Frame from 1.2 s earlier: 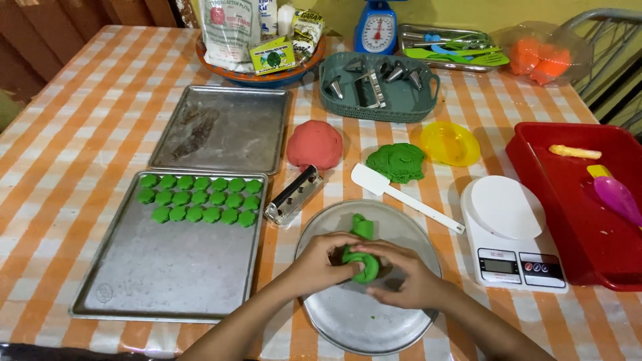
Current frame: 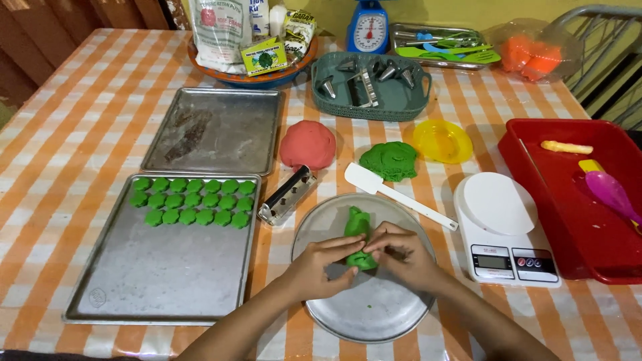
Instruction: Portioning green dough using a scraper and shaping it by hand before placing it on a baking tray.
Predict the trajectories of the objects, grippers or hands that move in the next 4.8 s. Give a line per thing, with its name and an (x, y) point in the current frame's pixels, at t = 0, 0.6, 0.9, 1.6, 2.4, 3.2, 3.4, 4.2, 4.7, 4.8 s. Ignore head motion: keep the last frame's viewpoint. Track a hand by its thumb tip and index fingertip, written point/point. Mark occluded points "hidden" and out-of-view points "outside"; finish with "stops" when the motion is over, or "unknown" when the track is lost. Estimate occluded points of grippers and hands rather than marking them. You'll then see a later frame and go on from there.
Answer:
green dough log: (359, 241) (356, 243) (359, 244) (357, 245) (364, 242) (361, 247) (356, 249) (360, 241) (368, 257) (370, 255)
left hand: (357, 271)/(364, 245) (359, 267)/(365, 250) (358, 262)/(368, 246) (350, 260)/(361, 252) (349, 262)/(349, 232) (354, 268)/(358, 229) (350, 262)/(354, 228) (353, 257)/(350, 244) (367, 270)/(372, 254) (361, 259)/(372, 249)
right hand: (370, 254)/(363, 250) (365, 262)/(366, 250) (371, 251)/(372, 243) (368, 262)/(368, 246) (362, 265)/(365, 246) (365, 254)/(369, 230) (359, 264)/(359, 230) (363, 251)/(367, 224) (366, 262)/(367, 242) (361, 269)/(367, 240)

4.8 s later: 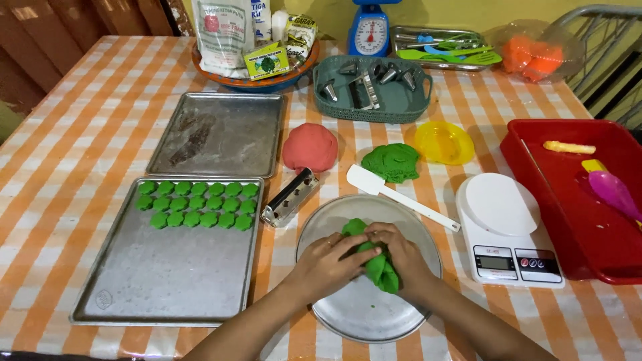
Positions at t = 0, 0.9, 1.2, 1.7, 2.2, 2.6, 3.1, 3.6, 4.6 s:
green dough log: (372, 257) (362, 240) (361, 236) (358, 237) (358, 239) (355, 239) (355, 241) (354, 244) (357, 247)
left hand: (364, 260)/(374, 250) (358, 264)/(367, 251) (361, 263)/(365, 250) (362, 266)/(360, 247) (361, 267)/(359, 246) (361, 271)/(356, 252) (360, 271)/(351, 251) (360, 278)/(355, 253) (368, 278)/(360, 256)
right hand: (364, 271)/(369, 241) (365, 267)/(356, 240) (370, 258)/(358, 240) (367, 260)/(355, 239) (377, 263)/(357, 234) (365, 266)/(354, 239) (366, 270)/(353, 239) (357, 275)/(359, 245) (365, 275)/(360, 254)

